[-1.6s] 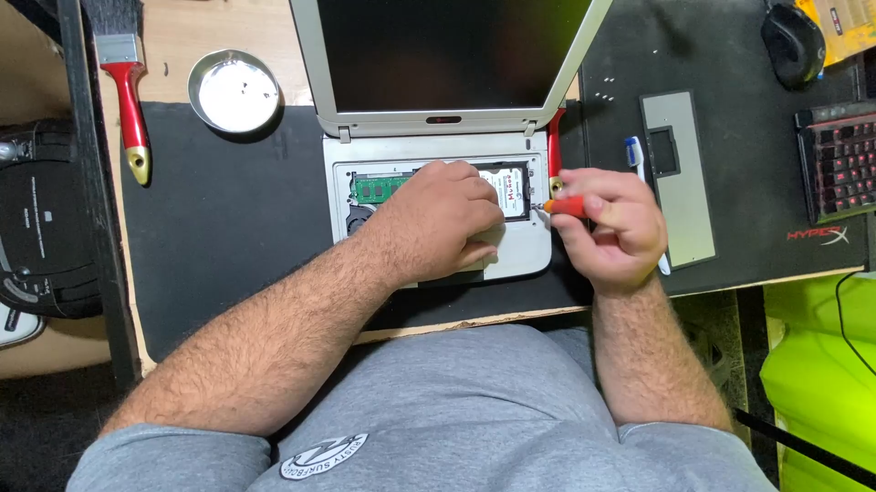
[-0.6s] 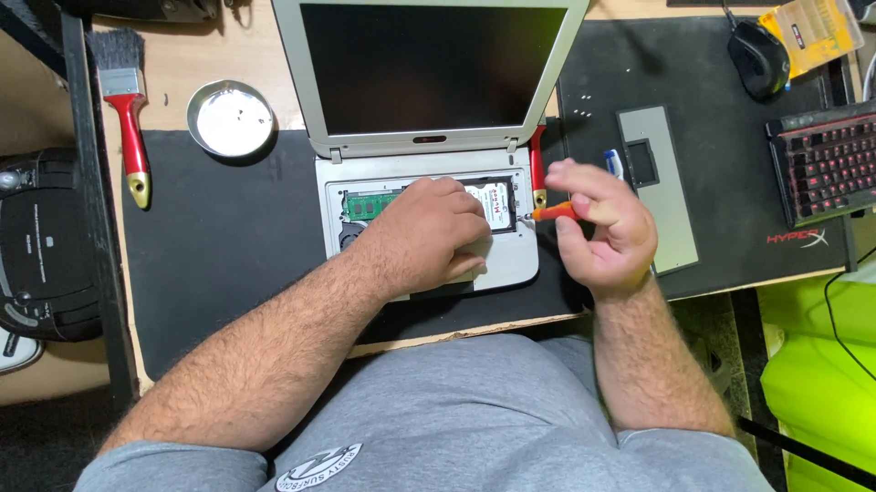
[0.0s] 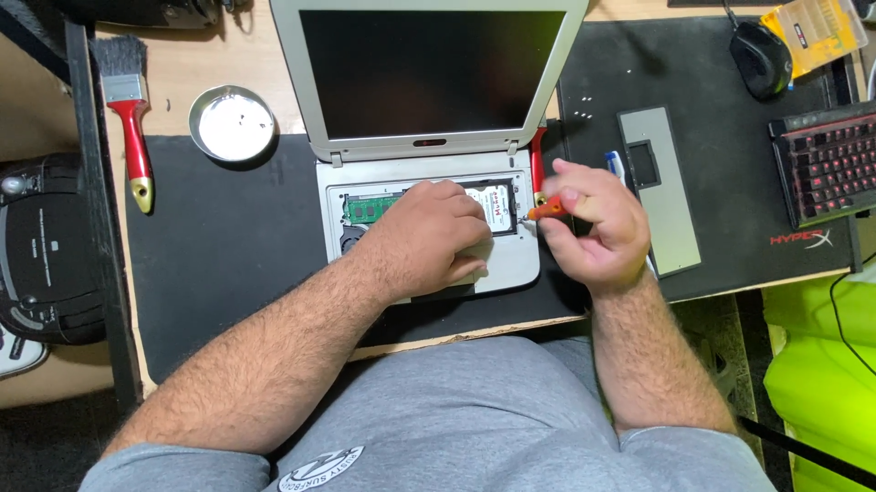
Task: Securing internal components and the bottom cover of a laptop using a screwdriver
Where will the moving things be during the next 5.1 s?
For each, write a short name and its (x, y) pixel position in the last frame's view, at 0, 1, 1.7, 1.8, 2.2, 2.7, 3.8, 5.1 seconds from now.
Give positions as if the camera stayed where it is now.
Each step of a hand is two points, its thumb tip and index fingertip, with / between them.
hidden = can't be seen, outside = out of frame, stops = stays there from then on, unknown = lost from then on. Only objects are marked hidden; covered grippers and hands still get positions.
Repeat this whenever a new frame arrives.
orange-red screwdriver: (550, 208) (555, 209) (551, 214) (549, 216) (546, 223) (644, 143) (637, 103) (545, 170)
left hand: (485, 266)/(479, 240) (483, 265)/(478, 239) (484, 265)/(481, 239) (484, 264)/(481, 238) (485, 265)/(482, 238) (481, 270)/(480, 243) (500, 244)/(498, 215) (463, 194)/(472, 191)
right hand: (535, 214)/(555, 201) (535, 204)/(562, 200) (531, 217)/(557, 205) (527, 217)/(550, 210) (523, 223)/(542, 222) (643, 137)/(680, 134) (640, 98)/(693, 88) (551, 168)/(604, 143)

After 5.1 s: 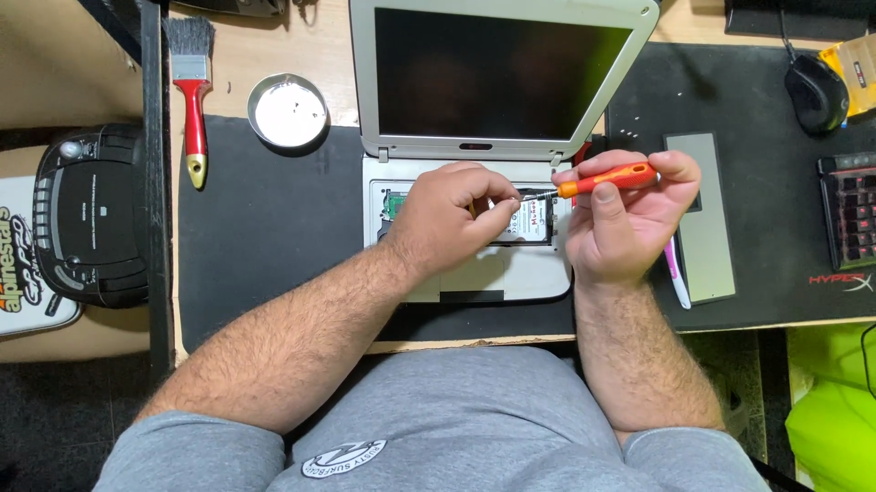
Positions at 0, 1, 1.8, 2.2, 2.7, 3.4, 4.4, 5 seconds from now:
orange-red screwdriver: (594, 183) (582, 190) (580, 201) (582, 200) (523, 203) (503, 172) (495, 178) (488, 178)
left hand: (508, 199)/(517, 197) (511, 205)/(509, 206) (512, 206)/(512, 209) (513, 216)/(510, 192) (371, 119)/(355, 106) (380, 115)/(373, 106) (396, 125)/(383, 102) (399, 126)/(385, 97)
right hand: (601, 182)/(659, 161) (580, 194)/(635, 174) (564, 208)/(630, 186) (573, 215)/(636, 189) (517, 216)/(542, 188) (494, 182)/(508, 157) (498, 180)/(496, 168) (493, 184)/(493, 172)

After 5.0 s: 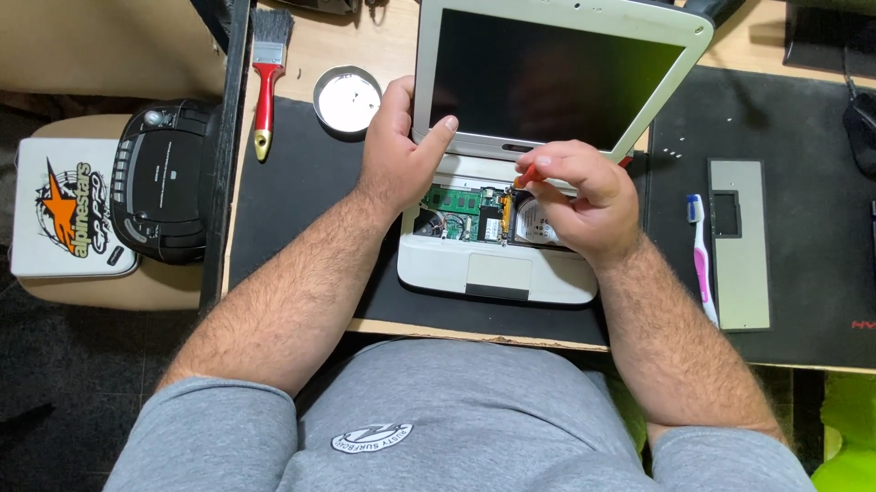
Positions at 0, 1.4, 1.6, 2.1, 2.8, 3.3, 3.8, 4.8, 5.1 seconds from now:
right hand: (533, 180)/(534, 167) (528, 175)/(543, 174) (520, 180)/(548, 177) (534, 175)/(549, 174) (503, 183)/(525, 179) (515, 173)/(543, 161) (516, 174)/(534, 170) stops

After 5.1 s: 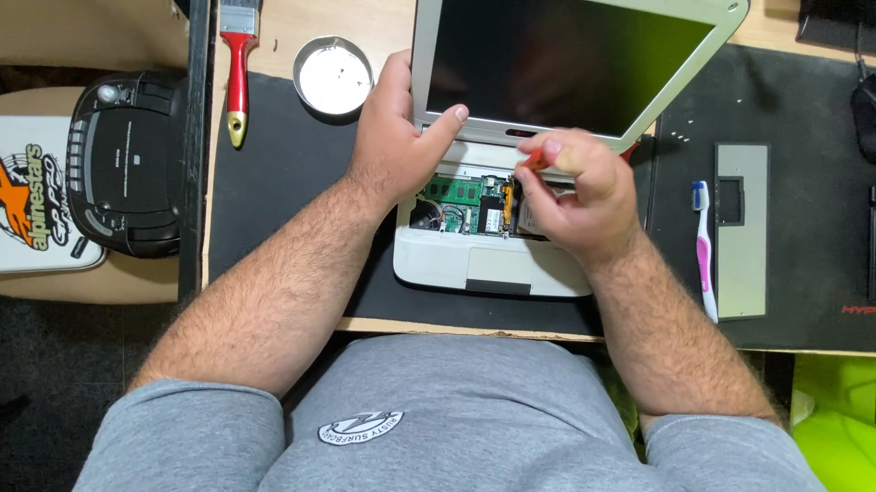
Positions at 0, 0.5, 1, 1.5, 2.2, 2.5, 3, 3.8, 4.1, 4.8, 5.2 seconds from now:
orange-red screwdriver: (534, 160) (553, 172) (784, 106) (758, 106) (611, 170) (597, 170) (594, 174) (572, 198) (562, 205) (556, 224) (544, 221)
tiny silver screw: hidden hidden hidden (697, 119) (525, 177) (513, 179) (517, 180) hidden hidden hidden hidden
left hand: (461, 104)/(442, 67) (463, 104)/(441, 64) (444, 117)/(415, 50) (471, 142)/(470, 124) (510, 211)/(529, 170) (517, 199)/(528, 174) (511, 183)/(521, 175) (511, 204)/(504, 198) (509, 205)/(502, 201) (492, 171)/(494, 169) (492, 187)/(486, 196)
right hand: (521, 167)/(544, 149) (534, 180)/(558, 168) (779, 96)/(828, 77) (756, 99)/(785, 81) (640, 170)/(674, 150) (620, 168)/(655, 149) (612, 177)/(650, 157) (577, 211)/(609, 191) (554, 217)/(583, 200) (543, 233)/(570, 215) (528, 228)/(549, 213)

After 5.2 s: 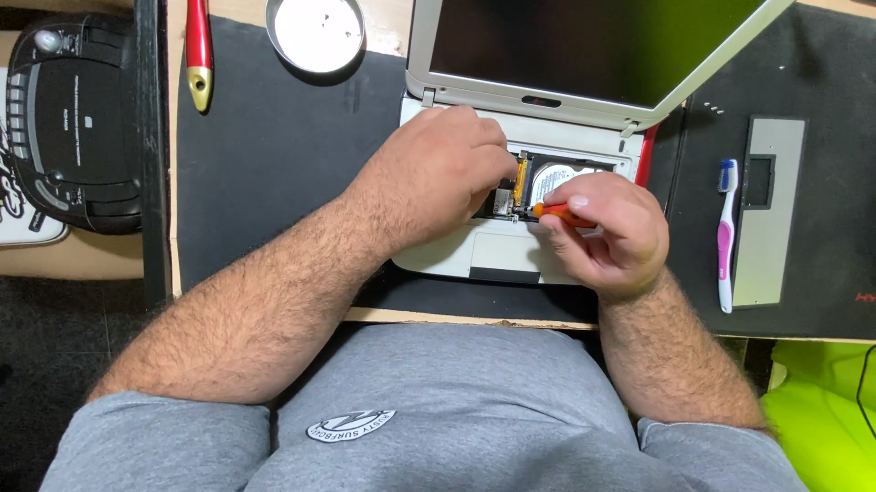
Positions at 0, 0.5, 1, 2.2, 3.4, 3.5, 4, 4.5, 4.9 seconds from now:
orange-red screwdriver: (561, 212) (539, 211) (560, 213) (552, 210) (554, 216) (556, 212) (560, 217) (551, 210) (551, 214)
left hand: (501, 168)/(494, 178) (502, 171)/(495, 181) (503, 177)/(501, 182) (543, 212)/(549, 205) (452, 48)/outside stops
right hand: (543, 219)/(568, 204) (539, 230)/(542, 214) (550, 223)/(578, 220) (539, 221)/(559, 212) (537, 227)/(574, 211) (554, 223)/(578, 209) (537, 216)/(575, 211) (544, 223)/(570, 206) (542, 226)/(565, 212)

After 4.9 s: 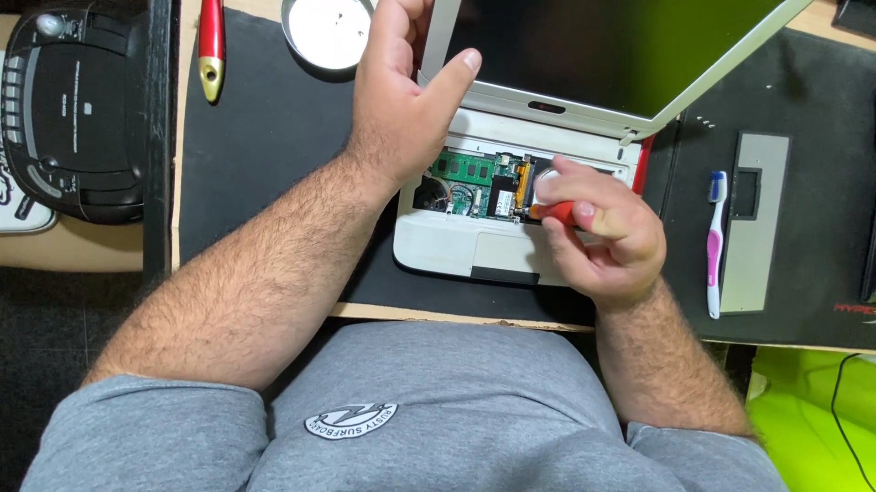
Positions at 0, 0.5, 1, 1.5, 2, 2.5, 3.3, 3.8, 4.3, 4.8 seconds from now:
orange-red screwdriver: (557, 212) (563, 212) (556, 218) (552, 214) (557, 217) (558, 216) (628, 225) (666, 248) (655, 239) (656, 246)
left hand: (469, 55)/(450, 1) (440, 24)/(452, 11) (446, 30)/(455, 12) (448, 30)/(455, 9) (451, 31)/(457, 9) (451, 29)/(458, 8) (435, 27)/(456, 6) (440, 36)/(458, 8) (433, 34)/outside (438, 25)/(452, 2)
right hand: (546, 225)/(573, 209) (541, 221)/(582, 209) (549, 231)/(572, 221) (537, 223)/(566, 212) (533, 228)/(573, 216) (541, 228)/(570, 222) (631, 234)/(662, 227) (663, 261)/(662, 292) (647, 252)/(641, 258) (651, 249)/(652, 230)

